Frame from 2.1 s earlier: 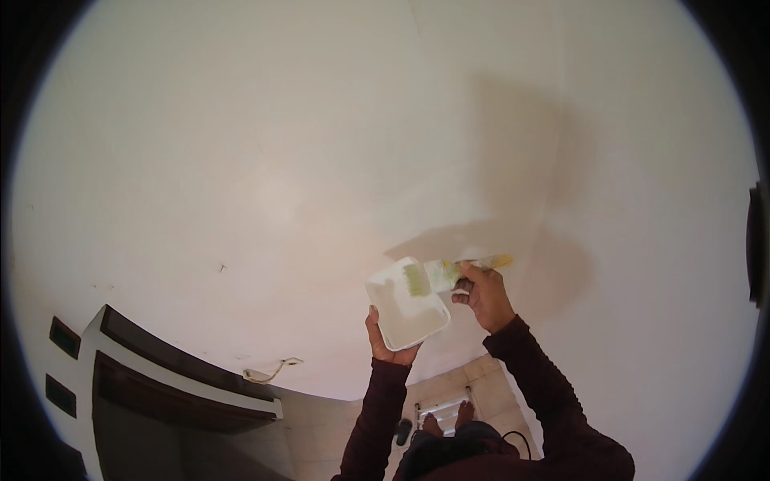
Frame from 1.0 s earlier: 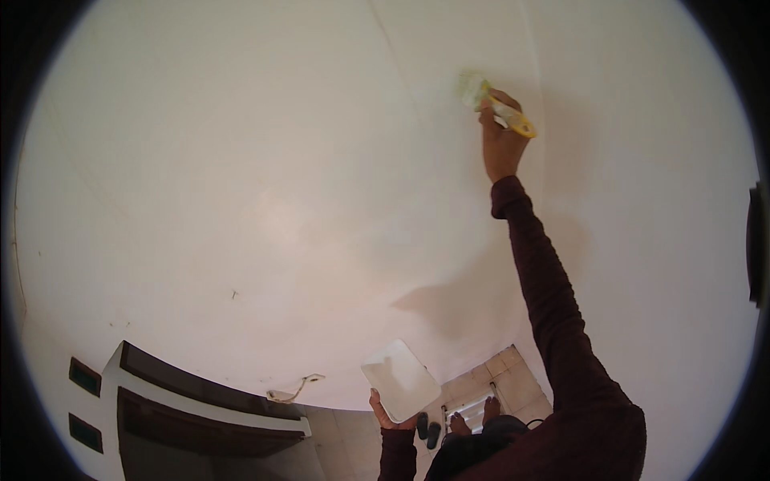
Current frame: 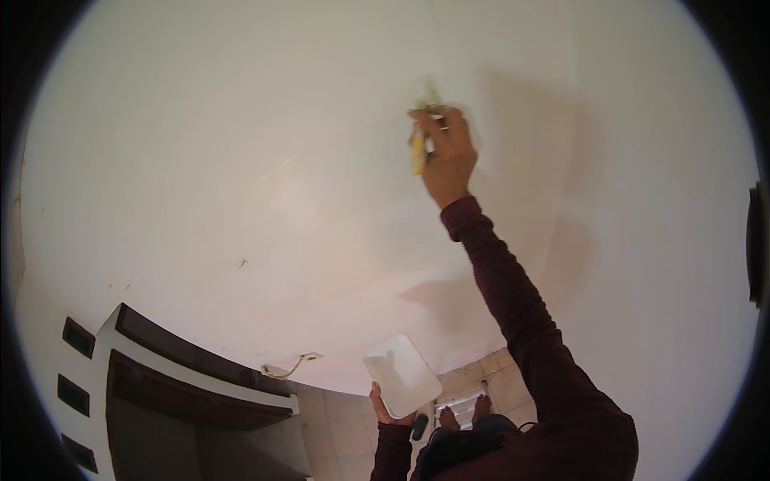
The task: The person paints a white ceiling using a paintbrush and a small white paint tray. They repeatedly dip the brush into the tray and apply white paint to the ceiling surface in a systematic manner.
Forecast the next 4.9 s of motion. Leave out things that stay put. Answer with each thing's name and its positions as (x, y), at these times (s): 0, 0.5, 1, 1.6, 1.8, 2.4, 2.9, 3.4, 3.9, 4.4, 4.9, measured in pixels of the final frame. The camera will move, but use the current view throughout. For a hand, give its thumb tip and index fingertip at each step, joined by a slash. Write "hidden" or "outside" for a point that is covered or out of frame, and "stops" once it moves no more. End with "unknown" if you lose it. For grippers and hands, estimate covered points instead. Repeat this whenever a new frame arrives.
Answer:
paintbrush with yellow handle: (422, 125) (407, 131) (379, 165) (507, 110) (446, 135) (533, 104) (459, 148) (528, 100) (483, 94) (496, 96) (445, 118)
right hand: (420, 137)/(412, 115) (398, 139)/(398, 123) (381, 173)/(368, 158) (498, 111)/(498, 101) (439, 142)/(434, 124) (526, 103)/(528, 94) (463, 159)/(453, 148) (516, 100)/(517, 88) (474, 96)/(475, 87) (487, 101)/(487, 85) (434, 124)/(434, 113)

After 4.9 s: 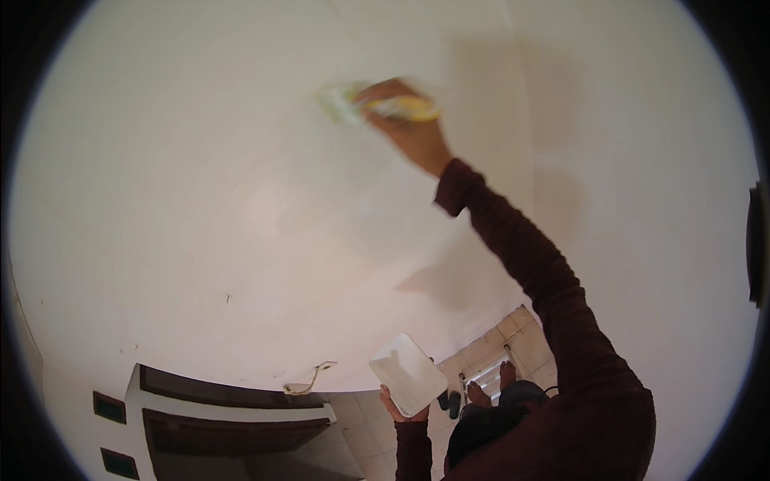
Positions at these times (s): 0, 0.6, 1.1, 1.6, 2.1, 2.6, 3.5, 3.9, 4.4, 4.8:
paintbrush with yellow handle: (378, 106) (378, 146) (467, 63) (274, 206) (416, 303) (441, 295) (510, 151) (510, 46) (536, 27) (523, 22)
small white paint tray: (408, 374) (414, 370) (415, 370) (416, 369) (434, 344) (454, 321) (440, 289) (428, 297) (426, 312) (428, 318)
left hand: (381, 388)/(393, 357) (385, 383)/(401, 350) (387, 382)/(403, 351) (386, 381)/(404, 350) (399, 349)/(415, 324) (419, 325)/(436, 299) (388, 301)/(417, 262) (386, 309)/(409, 277) (390, 322)/(408, 295) (393, 329)/(409, 301)
right hand: (369, 115)/(365, 104) (380, 158)/(364, 145) (460, 66)/(460, 56) (274, 217)/(262, 210) (415, 318)/(418, 305) (440, 309)/(446, 297) (527, 147)/(513, 139) (509, 44)/(509, 38) (529, 26)/(533, 19) (515, 24)/(517, 15)

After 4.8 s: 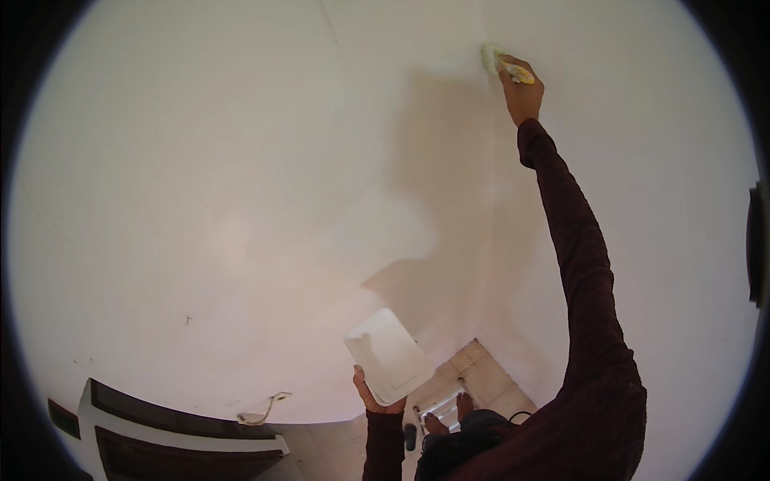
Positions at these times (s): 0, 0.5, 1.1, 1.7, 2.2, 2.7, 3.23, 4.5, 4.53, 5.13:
paintbrush with yellow handle: (507, 66) (513, 70) (502, 69) (466, 80) (424, 104) (516, 75) (413, 120) (512, 83) stops
left hand: (353, 367)/(368, 338) (355, 371)/(370, 342) (357, 373)/(375, 347) (360, 373)/(377, 350) (359, 374)/(377, 347) (360, 378)/(377, 351) (360, 378)/(379, 351) (360, 380)/(378, 354) stops
right hand: (498, 68)/(502, 59) (507, 71)/(510, 62) (494, 72)/(497, 63) (458, 84)/(458, 71) (416, 110)/(414, 97) (512, 76)/(513, 68) (407, 123)/(406, 106) (507, 87)/(509, 77) stops

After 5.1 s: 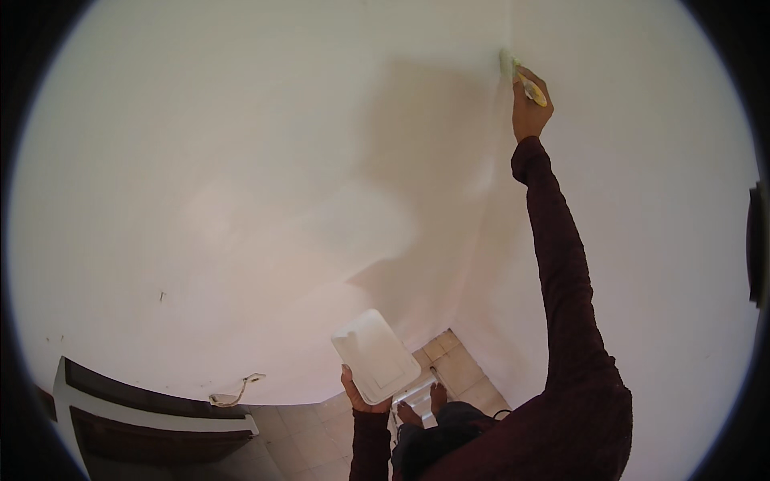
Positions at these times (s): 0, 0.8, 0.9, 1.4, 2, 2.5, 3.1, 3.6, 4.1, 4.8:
paintbrush with yellow handle: (521, 78) (501, 95) (515, 91) (486, 102) (519, 107) (523, 103) (506, 113) (525, 99) (463, 103) (524, 72)
right hand: (516, 80)/(521, 71) (493, 95)/(495, 86) (509, 91)/(511, 84) (481, 105)/(484, 93) (514, 106)/(517, 98) (515, 107)/(519, 98) (506, 114)/(509, 105) (519, 98)/(520, 91) (456, 105)/(457, 93) (515, 70)/(518, 63)

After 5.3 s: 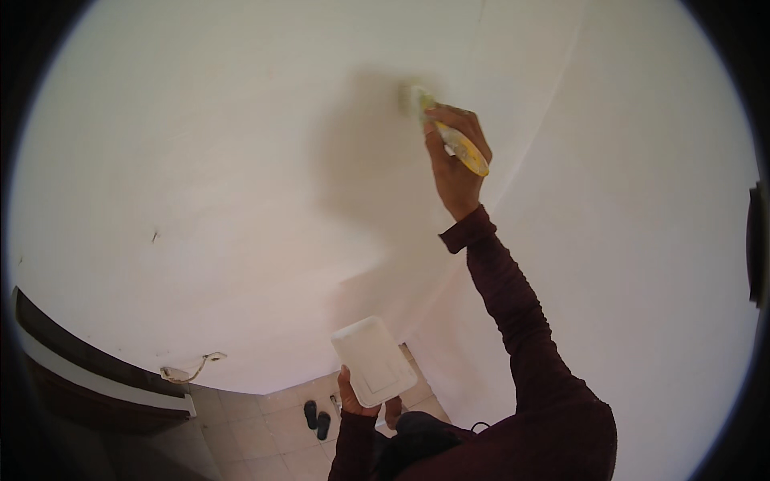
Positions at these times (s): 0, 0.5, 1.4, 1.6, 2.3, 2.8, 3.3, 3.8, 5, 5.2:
paintbrush with yellow handle: (442, 126) (558, 131) (549, 130) (581, 161) (455, 343) (392, 350) (396, 347) (397, 348) (326, 347) (324, 348)
small white paint tray: (374, 361) (375, 364) (374, 370) (376, 368) (368, 375) (373, 376) (376, 374) (366, 382) (336, 367) (334, 366)
left hand: (340, 366)/(362, 347) (344, 366)/(365, 349) (343, 370)/(364, 351) (344, 369)/(366, 351) (339, 372)/(366, 358) (346, 374)/(367, 359) (345, 374)/(372, 359) (337, 389)/(356, 366) (304, 377)/(319, 347) (301, 374)/(316, 346)
right hand: (431, 127)/(432, 113) (554, 130)/(558, 123) (548, 135)/(550, 125) (575, 164)/(578, 157) (472, 347)/(461, 341) (415, 351)/(405, 347) (426, 346)/(410, 344) (418, 353)/(409, 343) (321, 354)/(330, 344) (319, 353)/(326, 341)

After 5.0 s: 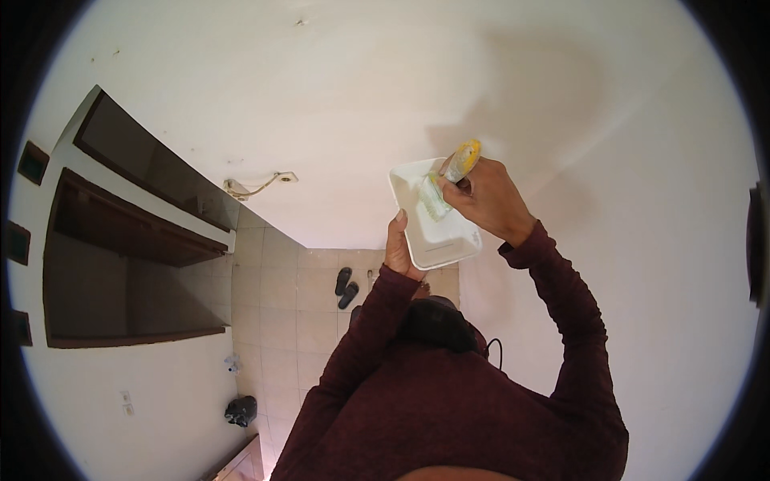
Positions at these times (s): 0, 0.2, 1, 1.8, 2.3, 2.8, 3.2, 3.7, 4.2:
paintbrush with yellow handle: (449, 179) (445, 180) (469, 180) outside outside outside outside outside outside
small white paint tray: (434, 215) (433, 214) (406, 203) (370, 197) (364, 218) (365, 226) stops
left hand: (401, 209)/(424, 191) (398, 205)/(422, 188) (355, 189)/(394, 166) (322, 198)/(353, 171) (324, 222)/(347, 196) (327, 232)/(347, 207) (330, 236)/(349, 212) stops
right hand: (441, 183)/(453, 180) (439, 182)/(448, 177) (490, 176)/(475, 169) outside outside outside outside outside outside

